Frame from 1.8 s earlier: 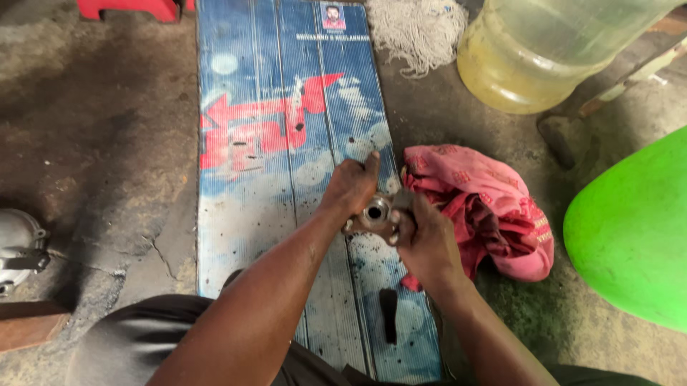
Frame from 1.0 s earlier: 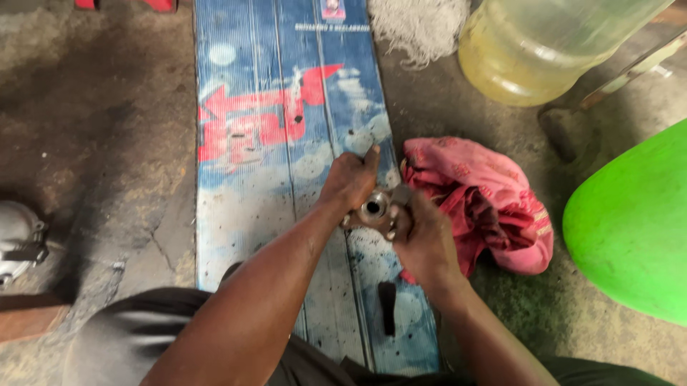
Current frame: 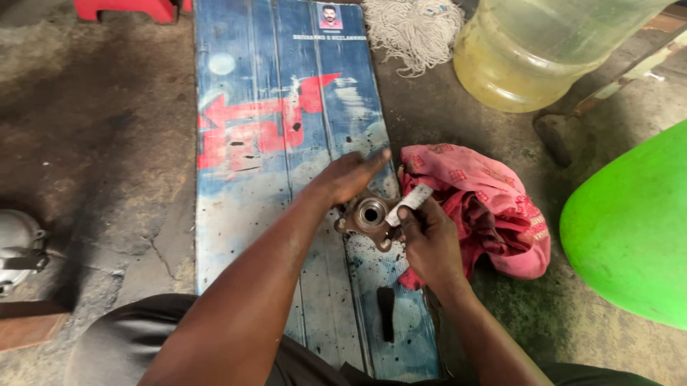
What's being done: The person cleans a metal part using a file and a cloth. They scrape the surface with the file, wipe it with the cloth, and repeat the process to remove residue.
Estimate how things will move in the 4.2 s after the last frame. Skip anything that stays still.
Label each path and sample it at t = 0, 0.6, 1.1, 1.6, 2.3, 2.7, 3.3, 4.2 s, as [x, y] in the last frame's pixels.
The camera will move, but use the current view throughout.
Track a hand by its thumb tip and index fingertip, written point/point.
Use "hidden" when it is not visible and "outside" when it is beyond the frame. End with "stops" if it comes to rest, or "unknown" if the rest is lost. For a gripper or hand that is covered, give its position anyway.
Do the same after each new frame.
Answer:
flat grey metal file: [409, 205] [402, 194] [398, 199] [397, 196] [400, 198] [402, 198] [393, 204] [394, 206]
left hand: [387, 151]/[365, 170] [387, 190]/[387, 183] [387, 190]/[385, 181] [383, 193]/[386, 185] [385, 193]/[387, 186] [379, 194]/[387, 185] [380, 197]/[383, 184] [374, 196]/[385, 182]

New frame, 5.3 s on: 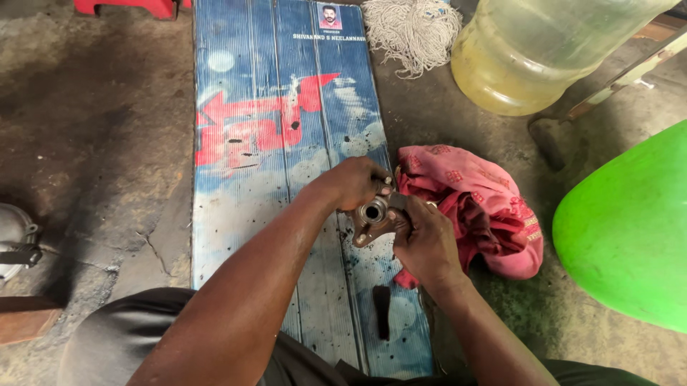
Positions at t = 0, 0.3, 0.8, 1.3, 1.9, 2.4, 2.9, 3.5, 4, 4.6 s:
flat grey metal file: [400, 202] [398, 204] [413, 180] [404, 181] [401, 181] [404, 185] [406, 191] [402, 188] [409, 181] [410, 188]
right hand: [401, 213]/[402, 204] [396, 216]/[386, 205] [403, 192]/[405, 191] [402, 194]/[404, 181] [404, 194]/[402, 185] [406, 201]/[401, 187] [413, 209]/[401, 197] [401, 204]/[397, 193] [402, 198]/[397, 186] [406, 201]/[412, 197]

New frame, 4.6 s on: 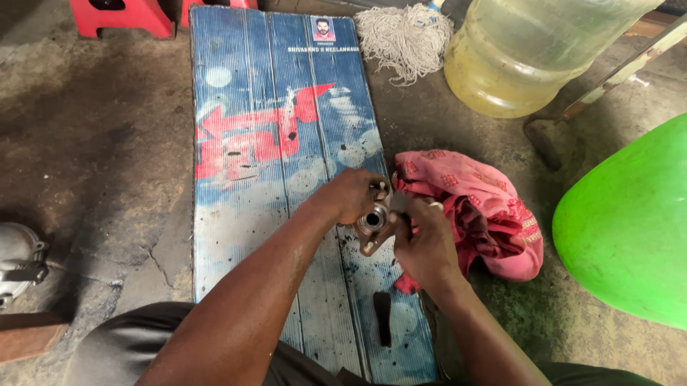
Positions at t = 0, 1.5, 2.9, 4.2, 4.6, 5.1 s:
metal wheel hub with studs: [374, 222] [385, 198] [363, 187] [371, 219] [367, 229] [369, 224]
flat grey metal file: [401, 203] hidden [526, 211] [455, 237] stops
red and pink cloth: [472, 214] [440, 216] [469, 243] [490, 242] stops
dark brown folded sandpaper: [382, 317] [382, 317] [382, 317] [387, 287] [395, 235] [391, 227]
left hand: [370, 204]/[388, 185] [388, 155]/[381, 159] [360, 139]/[368, 144] [379, 173]/[374, 195] [385, 190]/[377, 199] [375, 183]/[366, 199]
right hand: [398, 215]/[404, 211] [473, 198]/[468, 204] [517, 225]/[535, 225] [382, 291]/[386, 280] [386, 252]/[381, 229] [388, 243]/[389, 220]

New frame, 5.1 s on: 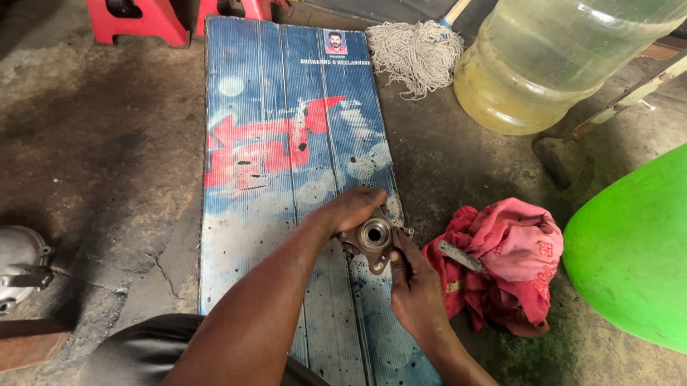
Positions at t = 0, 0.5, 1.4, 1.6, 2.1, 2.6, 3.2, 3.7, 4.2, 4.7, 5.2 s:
metal wheel hub with studs: [375, 237] [372, 237] [375, 236] [372, 235] [373, 231] [369, 233] [367, 240] [357, 235] [364, 237] [363, 234] [369, 232]
dark brown folded sandpaper: [398, 241] [389, 255] [399, 232] [389, 261] [398, 234] [386, 264] [392, 250] [374, 267] [390, 242] [392, 265] [394, 245]
left hand: [382, 196]/[373, 212] [382, 189]/[374, 213] [378, 195]/[371, 214] [375, 191]/[369, 209] [373, 186]/[367, 204] [369, 190]/[369, 208] [371, 195]/[368, 213] [364, 190]/[364, 207] [373, 196]/[370, 211] [364, 186]/[366, 207] [367, 185]/[363, 207]
right hand: [395, 257]/[396, 234] [387, 261]/[396, 230] [369, 255]/[402, 219] [357, 275]/[399, 230] [357, 266]/[400, 215] [352, 290]/[396, 241] [347, 287]/[390, 223] [347, 299]/[384, 236] [349, 272]/[395, 212] [343, 293]/[396, 224] [343, 287]/[395, 219]

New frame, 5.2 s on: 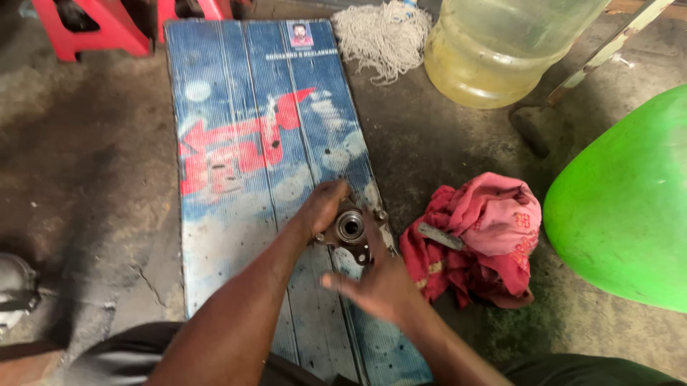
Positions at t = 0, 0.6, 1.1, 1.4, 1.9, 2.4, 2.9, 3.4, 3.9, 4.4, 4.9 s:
dark brown folded sandpaper: [368, 238] [366, 235] [393, 232] [371, 222] [369, 233] [369, 221] [365, 256] [367, 232] [367, 241] [371, 265] [369, 236]
left hand: [344, 180]/[344, 202] [329, 174]/[345, 190] [333, 172]/[344, 193] [354, 172]/[334, 180] [356, 182]/[352, 192] [354, 185]/[352, 193] [356, 190]/[352, 203] [353, 191]/[351, 202] [357, 190]/[351, 201] [355, 187]/[349, 205] [360, 192]/[355, 203]
right hand: [322, 286]/[371, 212] [324, 296]/[367, 221] [399, 236]/[392, 233] [369, 236]/[368, 216] [355, 249]/[370, 212] [330, 270]/[371, 200] [335, 299]/[378, 233] [332, 284]/[376, 217] [333, 299]/[371, 218] [328, 312]/[365, 223] [331, 288]/[373, 208]

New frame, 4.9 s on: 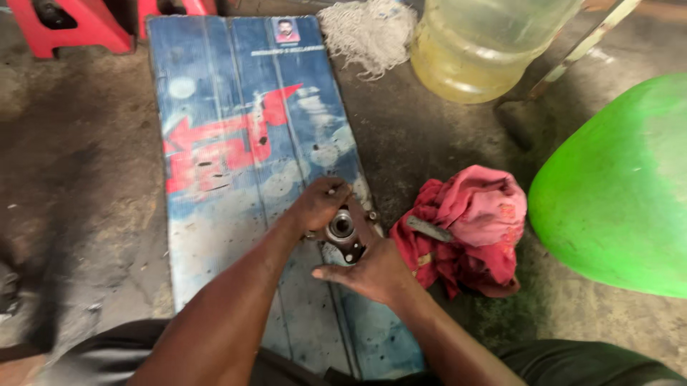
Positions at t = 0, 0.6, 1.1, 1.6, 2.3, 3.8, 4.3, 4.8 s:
flat grey metal file: [429, 229] [429, 229] [429, 229] [417, 219] [395, 204] [366, 212] [382, 206] [369, 208]
dark brown folded sandpaper: [357, 231] [353, 249] [346, 310] [350, 321] stops
left hand: [348, 188]/[344, 200] [337, 177]/[336, 185] [337, 175]/[328, 177] [340, 177]/[335, 181] [347, 178]/[342, 182] [349, 179]/[347, 190] [346, 178]/[338, 183] [348, 178]/[344, 187]
right hand: [320, 283]/[361, 203] [320, 315]/[351, 214] [399, 309]/[400, 286] [420, 217]/[425, 212] [398, 203]/[398, 206] [371, 219]/[379, 192] [380, 206]/[396, 212] [374, 218]/[376, 210]

